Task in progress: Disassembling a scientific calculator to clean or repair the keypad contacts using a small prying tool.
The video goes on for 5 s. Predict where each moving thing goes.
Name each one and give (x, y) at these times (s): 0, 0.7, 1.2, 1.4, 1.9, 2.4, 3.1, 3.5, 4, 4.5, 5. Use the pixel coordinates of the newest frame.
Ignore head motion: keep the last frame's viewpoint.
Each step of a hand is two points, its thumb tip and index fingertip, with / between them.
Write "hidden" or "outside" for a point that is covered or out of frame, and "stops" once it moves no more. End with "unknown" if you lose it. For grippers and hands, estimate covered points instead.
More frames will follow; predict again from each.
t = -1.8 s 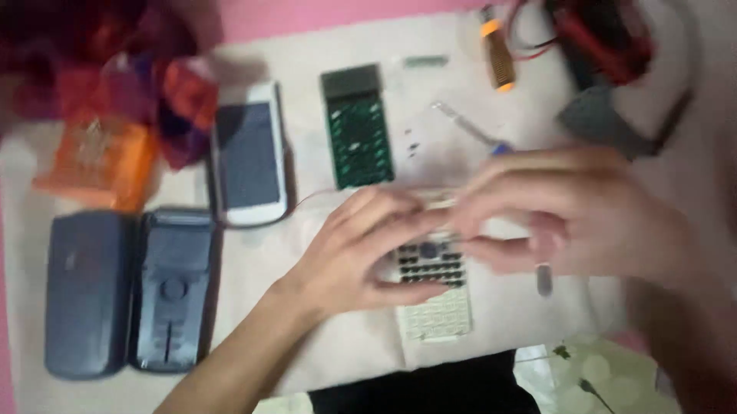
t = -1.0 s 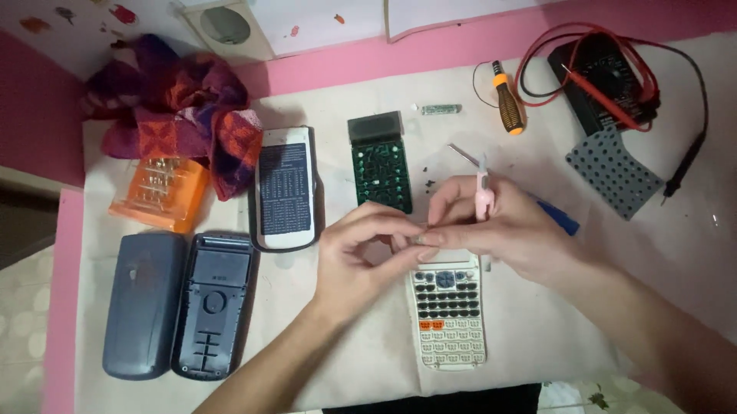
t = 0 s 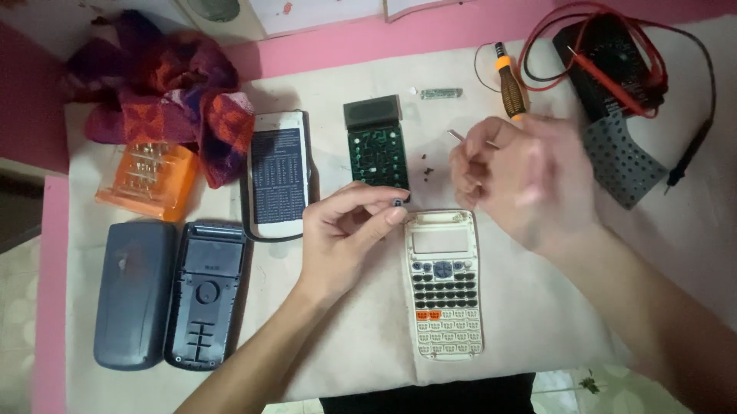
pink double-ended prying tool: (534, 170) (499, 166) (481, 164) (477, 165) (484, 161) (481, 166) (481, 166) (471, 176) (482, 170) (476, 174) (481, 180)
small blue-gray calculator key: (397, 204) (394, 206) (396, 206) (395, 207) (401, 201) (401, 204) (395, 201) (388, 211) (392, 209) (393, 209) (397, 219)
left hand: (401, 213)/(402, 193) (403, 217)/(393, 201) (403, 216)/(397, 198) (405, 219)/(397, 199) (397, 217)/(400, 193) (389, 213)/(399, 190) (386, 198)/(400, 199) (385, 197)/(395, 209) (386, 198)/(389, 216) (387, 203)/(401, 195) (389, 214)/(404, 195)
right hand: (518, 126)/(487, 159) (492, 141)/(481, 175) (463, 151)/(454, 178) (460, 152)/(453, 180) (472, 142)/(458, 174) (466, 151)/(457, 179) (475, 151)/(457, 172) (460, 164)/(450, 182) (469, 159)/(462, 178) (465, 162)/(453, 177) (466, 168)/(455, 182)

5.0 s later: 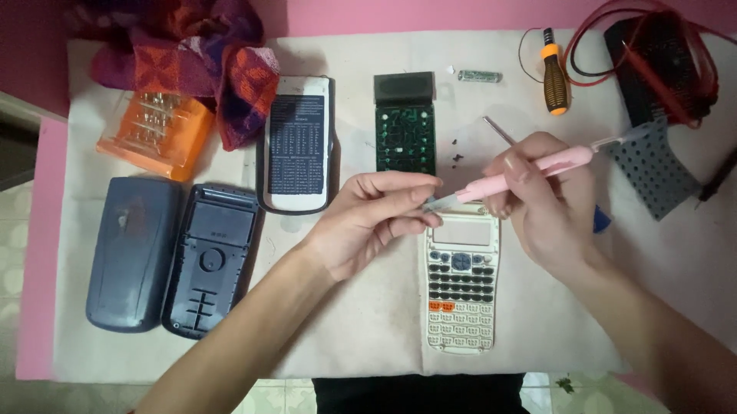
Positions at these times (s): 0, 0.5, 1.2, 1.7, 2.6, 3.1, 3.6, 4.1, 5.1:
pink double-ended prying tool: (525, 174) (539, 178) (541, 176) (529, 186) (544, 182) (601, 171) (494, 240) (505, 229) (509, 236)
small blue-gray calculator key: (427, 206) (436, 223) (432, 213) (433, 210) (433, 206) (428, 195) (429, 198) (438, 203) (445, 210)
left hand: (420, 199)/(437, 181) (430, 217)/(448, 207) (427, 208)/(444, 193) (427, 204)/(442, 186) (426, 201)/(443, 185) (422, 193)/(436, 179) (423, 190)/(439, 181) (428, 201)/(442, 183) (434, 219)/(445, 159)
right hand: (511, 160)/(494, 173) (522, 166)/(506, 180) (525, 167)/(511, 178) (507, 175)/(493, 185) (529, 169)/(518, 179) (578, 151)/(559, 165) (441, 216)/(439, 207) (441, 209)/(452, 199) (447, 208)/(455, 201)

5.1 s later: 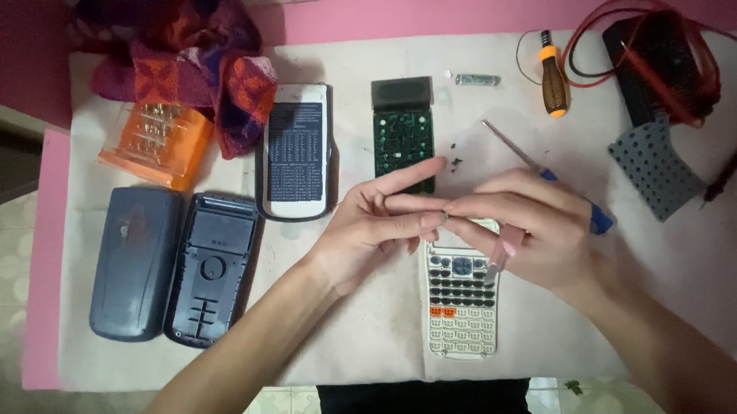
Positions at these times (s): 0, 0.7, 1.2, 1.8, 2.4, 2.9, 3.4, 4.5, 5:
pink double-ended prying tool: (509, 241) (516, 238) (512, 251) (524, 241) (514, 251) (516, 252) (518, 235) (510, 209) (509, 211)
small blue-gray calculator key: (443, 215) (450, 212) (448, 228) (492, 249) (487, 261) stops
left hand: (432, 224)/(443, 164) (443, 228)/(435, 157) (445, 235)/(439, 150) (417, 180)/(426, 157) (424, 182)/(429, 161) (426, 190)/(432, 166) (423, 272)/(431, 266) (430, 266)/(433, 269) (434, 278)/(435, 269)
right hand: (445, 214)/(454, 206) (446, 228)/(455, 208) (458, 239)/(452, 227) (511, 242)/(494, 247) (501, 254)/(496, 267) (506, 253)/(497, 269) (509, 229)/(495, 236) (487, 222)/(483, 195) (488, 221)/(485, 197)

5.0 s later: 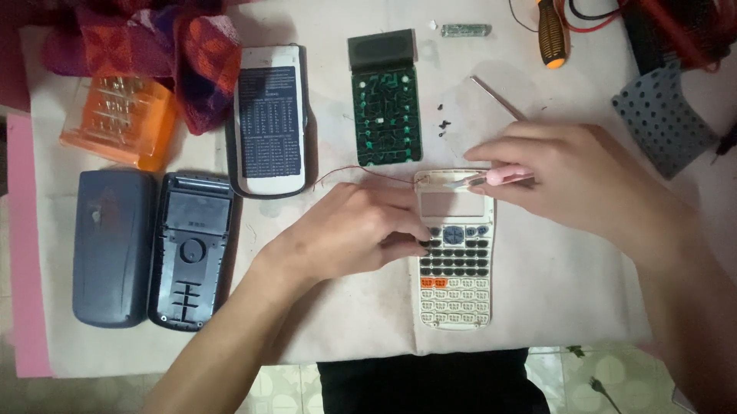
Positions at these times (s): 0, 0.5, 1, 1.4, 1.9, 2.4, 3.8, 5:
pink double-ended prying tool: (502, 176) (502, 176) (501, 177) (500, 177) (500, 176) (499, 175) (510, 171) (554, 270)
small blue-gray calculator key: hidden hidden hidden hidden hidden (431, 239) (432, 241) (467, 207)
left hand: (423, 251)/(423, 242) (423, 260)/(428, 246) (417, 262)/(427, 252) (416, 263)/(421, 255) (423, 261)/(427, 253) (425, 257)/(429, 249) (427, 253)/(430, 250) (449, 227)/(466, 196)
right hand: (479, 188)/(476, 162) (480, 189)/(475, 162) (484, 190)/(474, 162) (480, 191)/(471, 160) (482, 191)/(472, 161) (479, 191)/(472, 160) (477, 190)/(480, 156) (488, 214)/(479, 196)

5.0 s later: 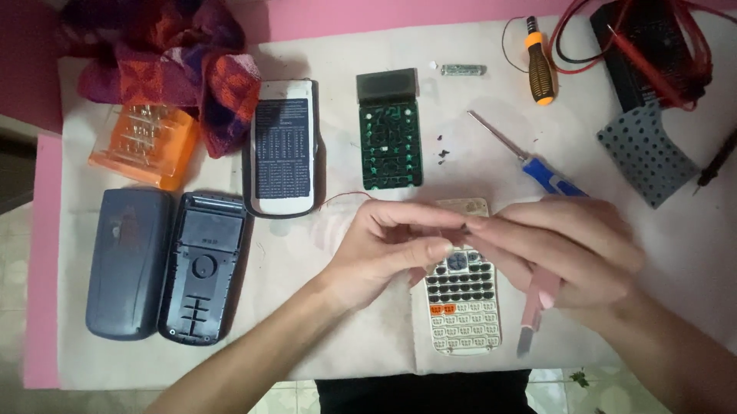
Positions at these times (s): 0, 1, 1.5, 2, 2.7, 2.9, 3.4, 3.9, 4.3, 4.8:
pink double-ended prying tool: (542, 287) (562, 204) (526, 259) (496, 268) (487, 270) (497, 276) (493, 279) (529, 265) (559, 144) (572, 136)
small blue-gray calculator key: (464, 229) (433, 215) (423, 206) (416, 201) (405, 192) (395, 186) (411, 205) (402, 197) (396, 188) (382, 165)
left hand: (447, 247)/(463, 219) (425, 222)/(434, 210) (418, 213)/(425, 202) (414, 211)/(420, 200) (404, 199)/(411, 191) (391, 192)/(403, 197) (405, 211)/(414, 203) (397, 206)/(405, 193) (395, 202)/(397, 186) (380, 173)/(390, 154)
right hand: (483, 235)/(474, 219) (559, 186)/(516, 195) (482, 256)/(496, 227) (460, 270)/(462, 236) (457, 270)/(463, 238) (464, 282)/(462, 242) (460, 284)/(459, 246) (502, 271)/(495, 236) (519, 159)/(534, 122) (544, 128)/(565, 95)

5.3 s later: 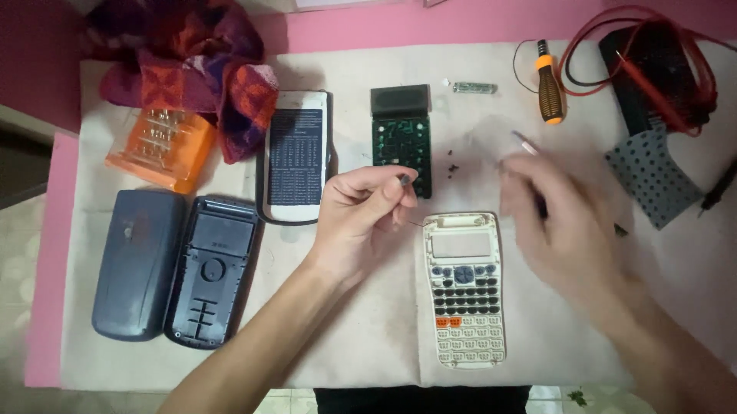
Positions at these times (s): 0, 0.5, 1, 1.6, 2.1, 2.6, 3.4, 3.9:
blue-handled screwdriver: (539, 204) (494, 241) (487, 248) (491, 243) (441, 200) (423, 197) (438, 199) (432, 204)
small blue-gray calculator key: (404, 181) (422, 195) (415, 193) (418, 196) (419, 199) (417, 188) (417, 191) (424, 199)
left hand: (398, 184)/(410, 175) (418, 203)/(426, 187) (414, 199)/(423, 185) (412, 203)/(424, 190) (411, 196)/(432, 207) (408, 184)/(428, 191) (413, 199)/(420, 182) (423, 209)/(427, 190)
right hand: (509, 178)/(503, 176) (464, 224)/(458, 222) (455, 230)/(449, 229) (458, 228)/(453, 236) (494, 221)/(452, 193) (486, 217)/(432, 198) (473, 218)/(447, 196) (465, 228)/(441, 200)

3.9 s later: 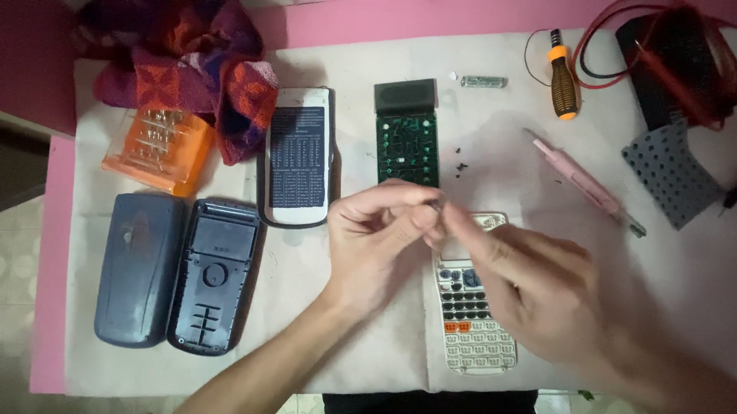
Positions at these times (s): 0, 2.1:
pink double-ended prying tool: (582, 181) (583, 143)
blue-handled screwdriver: (443, 212) (503, 174)
small blue-gray calculator key: (435, 206) (385, 151)
left hand: (434, 217)/(438, 197) (379, 159)/(393, 144)
right hand: (479, 236)/(454, 208) (549, 181)/(509, 185)

